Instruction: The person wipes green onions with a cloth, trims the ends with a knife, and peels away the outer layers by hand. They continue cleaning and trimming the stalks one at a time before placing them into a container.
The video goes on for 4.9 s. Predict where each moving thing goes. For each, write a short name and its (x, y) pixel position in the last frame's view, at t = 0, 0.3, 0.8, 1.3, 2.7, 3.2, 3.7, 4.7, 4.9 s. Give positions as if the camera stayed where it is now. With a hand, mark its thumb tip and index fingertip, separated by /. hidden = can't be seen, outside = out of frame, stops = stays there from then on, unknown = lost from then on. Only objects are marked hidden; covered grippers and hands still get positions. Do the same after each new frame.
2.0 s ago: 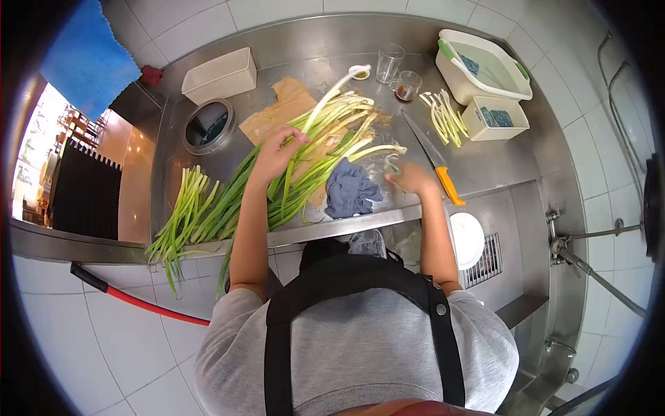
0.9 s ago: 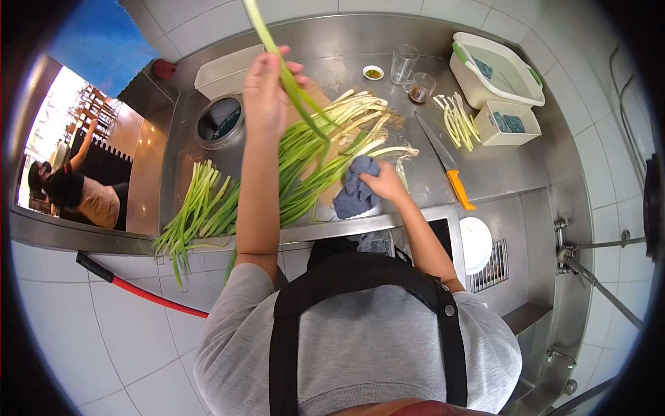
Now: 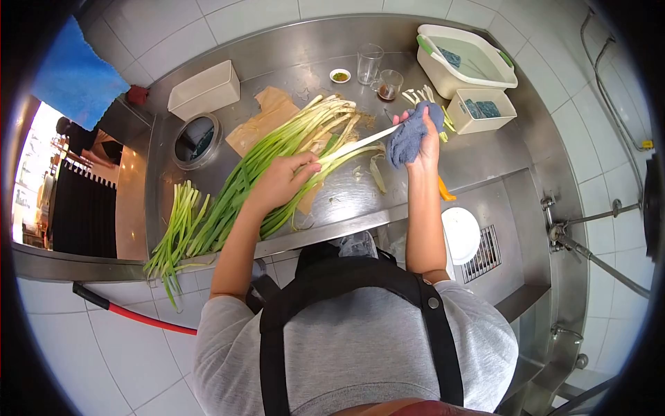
blue-grey cloth: (412, 133) (433, 137) (363, 151) (434, 127) (349, 174) stops
orange-handled knife: (444, 187) (444, 187) (444, 187) (444, 187) (436, 212) (395, 204) (390, 208) (390, 197) (391, 199)
green onion: (320, 162) (258, 154) (331, 155) (251, 157) (360, 205) (363, 207) (365, 208) (173, 202) (179, 210)
left hand: (318, 168)/(313, 168) (261, 158)/(257, 153) (319, 167)/(330, 151) (247, 169)/(250, 154) (381, 208)/(386, 201) (384, 213)/(388, 210) (382, 218)/(385, 213) (192, 175)/(189, 170) (191, 188)/(187, 183)
right hand: (429, 109)/(419, 110) (456, 118)/(441, 116) (373, 123)/(361, 129) (463, 112)/(451, 112) (438, 229)/(432, 230) (400, 236)/(402, 241) (394, 222)/(395, 229) stops

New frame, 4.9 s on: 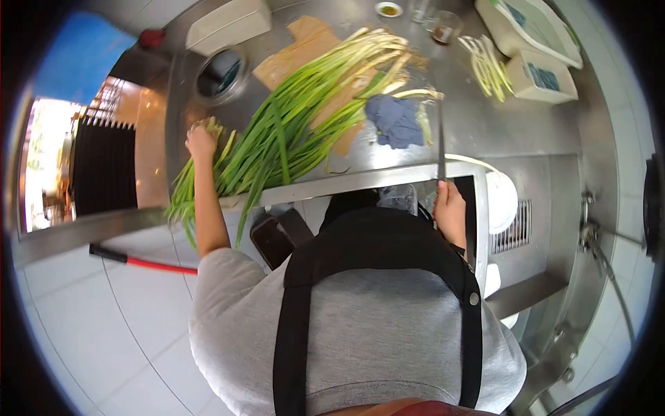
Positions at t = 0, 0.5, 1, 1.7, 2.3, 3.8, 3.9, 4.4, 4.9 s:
blue-grey cloth: (395, 121) (395, 121) (395, 121) (412, 124) (431, 136) (388, 142) (388, 142) (384, 139) (376, 130)
orange-handled knife: (441, 156) (523, 190) (543, 213) (485, 107) (512, 148) stops
cut white onion stalk: (470, 160) (486, 166) (506, 78) hidden hidden hidden hidden hidden hidden
green onion: hidden hidden hidden hidden (359, 110) (341, 77) (341, 77) (347, 70) (373, 92)
left hand: (213, 127)/(208, 122) (472, 162)/(474, 152) (507, 87)/(500, 74) (409, 124)/(403, 116) (361, 117)/(354, 112) (333, 91)/(330, 89) (334, 89)/(334, 89) (332, 89)/(337, 74) (363, 97)/(364, 90)
right hand: (442, 183)/(438, 191) (497, 213)/(487, 215) (511, 236)/(501, 239) (467, 122)/(477, 113) (470, 118)/(443, 108) (539, 91)/(521, 98) (458, 103)/(463, 122) (391, 136)/(392, 122) (369, 103)/(368, 98)

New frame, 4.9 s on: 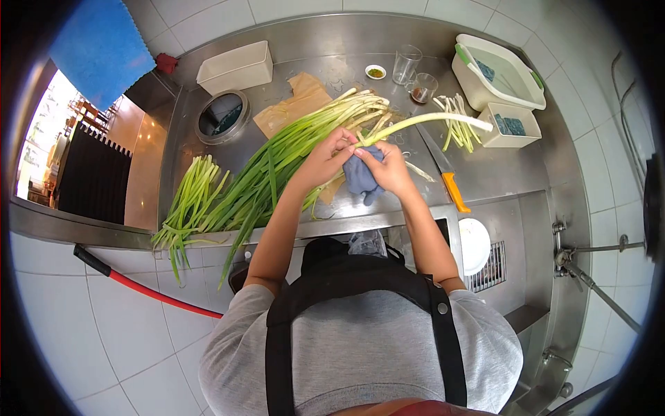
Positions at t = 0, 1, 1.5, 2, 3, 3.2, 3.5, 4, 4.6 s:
blue-grey cloth: (363, 174) (513, 150) (455, 165) (389, 153) (408, 121) (390, 116) (353, 137) (348, 138) (379, 111)
green onion: (361, 144) (306, 136) (240, 117) (324, 148) (337, 173) (337, 171) (341, 170) (334, 173) (332, 180)
left hand: (353, 147)/(353, 142) (292, 143)/(293, 140) (232, 125)/(233, 122) (313, 148)/(315, 161) (331, 184)/(327, 179) (328, 185)/(324, 185) (339, 161)/(337, 174) (332, 167)/(330, 181) (329, 186)/(328, 199)
right hand: (357, 153)/(356, 149) (540, 137)/(536, 132) (458, 143)/(456, 130) (398, 124)/(393, 116) (417, 109)/(409, 102) (400, 106)/(390, 101) (362, 119)/(354, 117) (350, 120)/(344, 117) (396, 106)/(392, 102)

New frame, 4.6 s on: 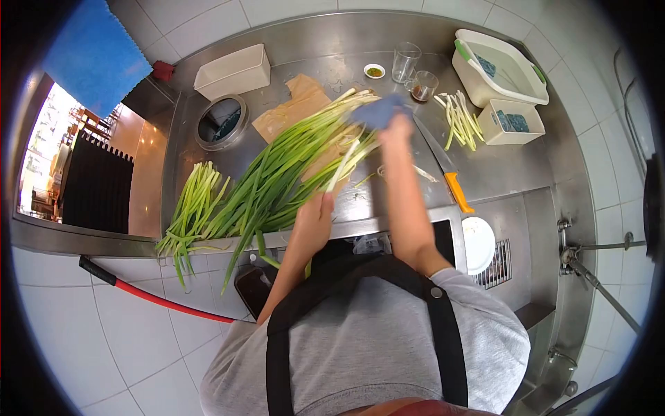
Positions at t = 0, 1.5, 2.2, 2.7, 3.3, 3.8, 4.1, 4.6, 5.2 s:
blue-grey cloth: (378, 112) (397, 118) (435, 113) (338, 153) stops
orange-handled knife: (445, 164) (445, 164) (445, 164) (445, 164) (443, 163) (472, 206) (433, 214) (424, 210) (420, 209)
green onion: (331, 185) (339, 172) (234, 189) (328, 188) (373, 188) (390, 214) stops
left hand: (328, 193)/(327, 206) (335, 181)/(334, 195) (228, 201)/(236, 222) (322, 197)/(319, 207) (373, 188)/(367, 195) (404, 216)/(404, 209) (405, 221)/(408, 215) stops
right hand: (395, 107)/(391, 103) (416, 89)/(397, 88) (447, 90)/(438, 89) (431, 171)/(451, 170) (444, 187)/(460, 180) (471, 237)/(462, 249) (432, 250)/(433, 256) (425, 251)/(430, 257) (417, 243)/(424, 252)

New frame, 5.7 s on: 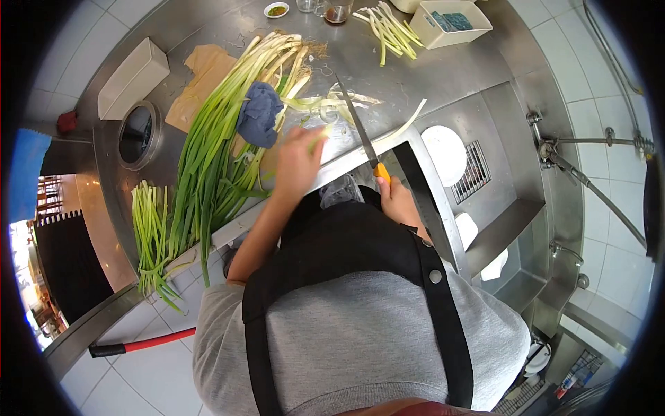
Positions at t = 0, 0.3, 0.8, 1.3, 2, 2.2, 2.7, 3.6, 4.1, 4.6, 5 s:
orange-handled knife: (367, 146) (391, 121) (384, 66) (356, 68) (356, 68) (356, 68) (356, 68) (356, 68) (356, 68) (356, 68) (363, 66)
green onion: (301, 154) (269, 129) (297, 157) (286, 146) (198, 149) (98, 262) (145, 221) hidden hidden hidden hidden
cut white onion stalk: (400, 130) (400, 130) (400, 130) (370, 125) hidden hidden hidden hidden hidden hidden hidden
bunch of onion peelings: (330, 104) (330, 104) (330, 104) (330, 104) (330, 104) (330, 104) (330, 104) (306, 108) (169, 104) hidden hidden
left hand: (324, 141)/(323, 130) (277, 103)/(275, 96) (315, 153)/(308, 145) (301, 146)/(290, 139) (206, 148)/(197, 140) (70, 233)/(57, 228) (150, 199)/(137, 200) (325, 133)/(310, 100) (167, 107)/(163, 99) (140, 121)/(128, 124) (296, 103)/(290, 99)
right hand: (380, 178)/(388, 185) (402, 149)/(408, 154) (395, 81)/(406, 72) (376, 116)/(376, 110) (348, 61)/(351, 45) (358, 75)/(360, 60) (382, 93)/(386, 77) (309, 121)/(309, 109) (394, 103)/(394, 99) (392, 117)/(392, 112) (387, 87)/(401, 79)

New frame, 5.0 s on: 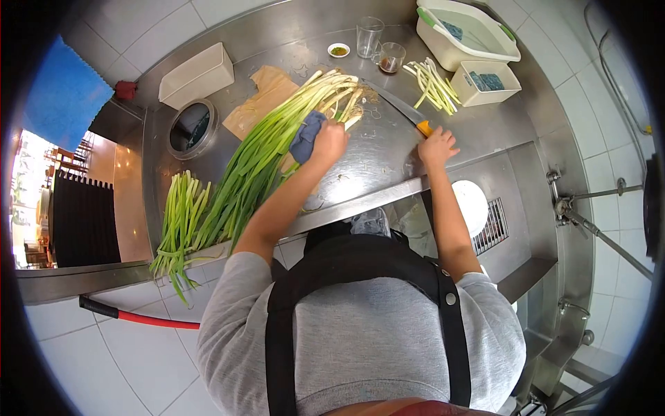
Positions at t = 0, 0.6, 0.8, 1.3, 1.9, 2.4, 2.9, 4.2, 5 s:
orange-handled knife: (409, 113) (457, 133) (460, 160) (434, 180) (432, 166) (428, 168) (433, 173) (453, 174) (443, 190)
green onion: (312, 161) (338, 161) (351, 189) (357, 192) (356, 192) (353, 192) hidden hidden hidden
small bunch of green onions: hidden hidden hidden hidden hidden hidden hidden (324, 129) (353, 187)
left hand: (347, 136)/(342, 132) (376, 145)/(374, 135) (406, 180)/(416, 168) (408, 186)/(413, 180) (408, 186)/(413, 179) (409, 186)/(412, 178) (353, 118)/(340, 107) (359, 115)/(346, 107) (409, 188)/(405, 177)
right hand: (425, 136)/(438, 130) (442, 178)/(442, 180) (449, 200)/(447, 201) (434, 220)/(433, 227) (429, 201)/(431, 210) (429, 201)/(430, 208) (429, 212)/(427, 218) (447, 212)/(438, 216) (438, 234)/(439, 238)

